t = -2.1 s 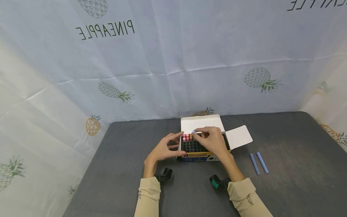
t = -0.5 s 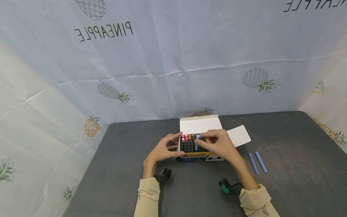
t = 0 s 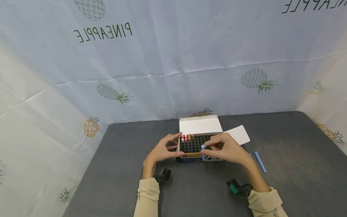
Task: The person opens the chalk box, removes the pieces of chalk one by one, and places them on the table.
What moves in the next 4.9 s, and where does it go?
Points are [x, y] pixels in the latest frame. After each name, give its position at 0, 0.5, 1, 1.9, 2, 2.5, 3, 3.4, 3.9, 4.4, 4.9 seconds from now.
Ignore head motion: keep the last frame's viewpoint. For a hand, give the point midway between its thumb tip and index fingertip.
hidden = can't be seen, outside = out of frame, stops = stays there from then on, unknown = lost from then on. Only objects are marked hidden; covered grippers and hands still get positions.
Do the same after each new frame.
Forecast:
blue chalk stick: [203, 153] [212, 160] [224, 161] [256, 159] [260, 161] [272, 163] [269, 160] stops
right hand: [204, 153] [214, 161] [226, 163] [258, 160] [262, 158] [273, 159] [270, 157] [268, 157] [267, 156] [267, 149] [262, 133]

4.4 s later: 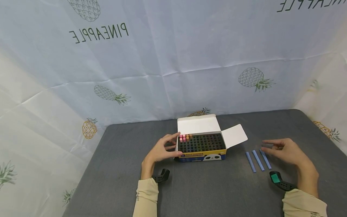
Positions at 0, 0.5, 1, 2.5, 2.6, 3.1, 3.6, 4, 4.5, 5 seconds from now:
right hand: [265, 147] [259, 132] [247, 131] [201, 134] [199, 134] [191, 135] [190, 136] [190, 136] [189, 133] [188, 130]

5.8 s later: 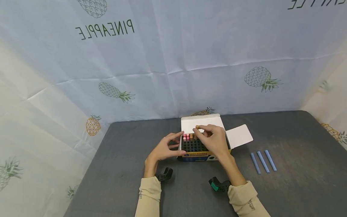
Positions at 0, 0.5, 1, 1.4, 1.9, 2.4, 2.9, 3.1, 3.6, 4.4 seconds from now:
orange chalk stick: [197, 132] [201, 136] [207, 142] [213, 147] [222, 149] [233, 150] [250, 151] [256, 149] [267, 150] [282, 158]
right hand: [195, 130] [199, 134] [206, 142] [212, 147] [221, 150] [234, 151] [251, 151] [257, 149] [269, 150] [282, 155]

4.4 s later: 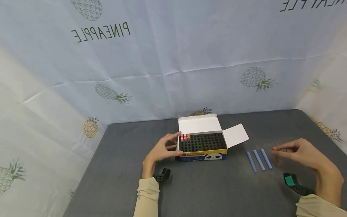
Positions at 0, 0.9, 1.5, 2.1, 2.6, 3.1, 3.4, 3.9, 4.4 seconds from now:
right hand: [277, 154] [277, 152] [274, 153] [276, 147] [272, 133] [240, 125] [229, 126] [216, 127] [196, 133]

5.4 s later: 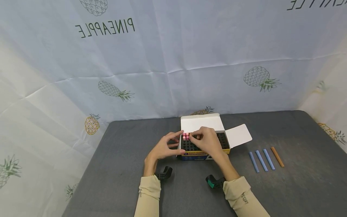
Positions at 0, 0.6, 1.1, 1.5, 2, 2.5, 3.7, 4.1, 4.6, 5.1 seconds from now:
orange chalk stick: [191, 136] [189, 133] [190, 132] [194, 137] [198, 139] [208, 140] [241, 139] [254, 139] [275, 143] [289, 153]
right hand: [190, 138] [188, 133] [189, 130] [194, 133] [198, 136] [207, 137] [244, 138] [258, 137] [279, 138] [293, 146]

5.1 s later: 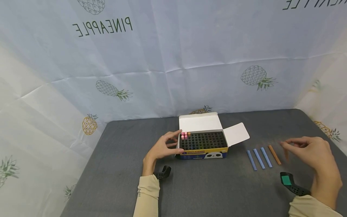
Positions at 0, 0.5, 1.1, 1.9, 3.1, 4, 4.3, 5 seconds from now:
right hand: [290, 144] [286, 146] [283, 145] [283, 144] [264, 122] [234, 122] [231, 122] [209, 126]

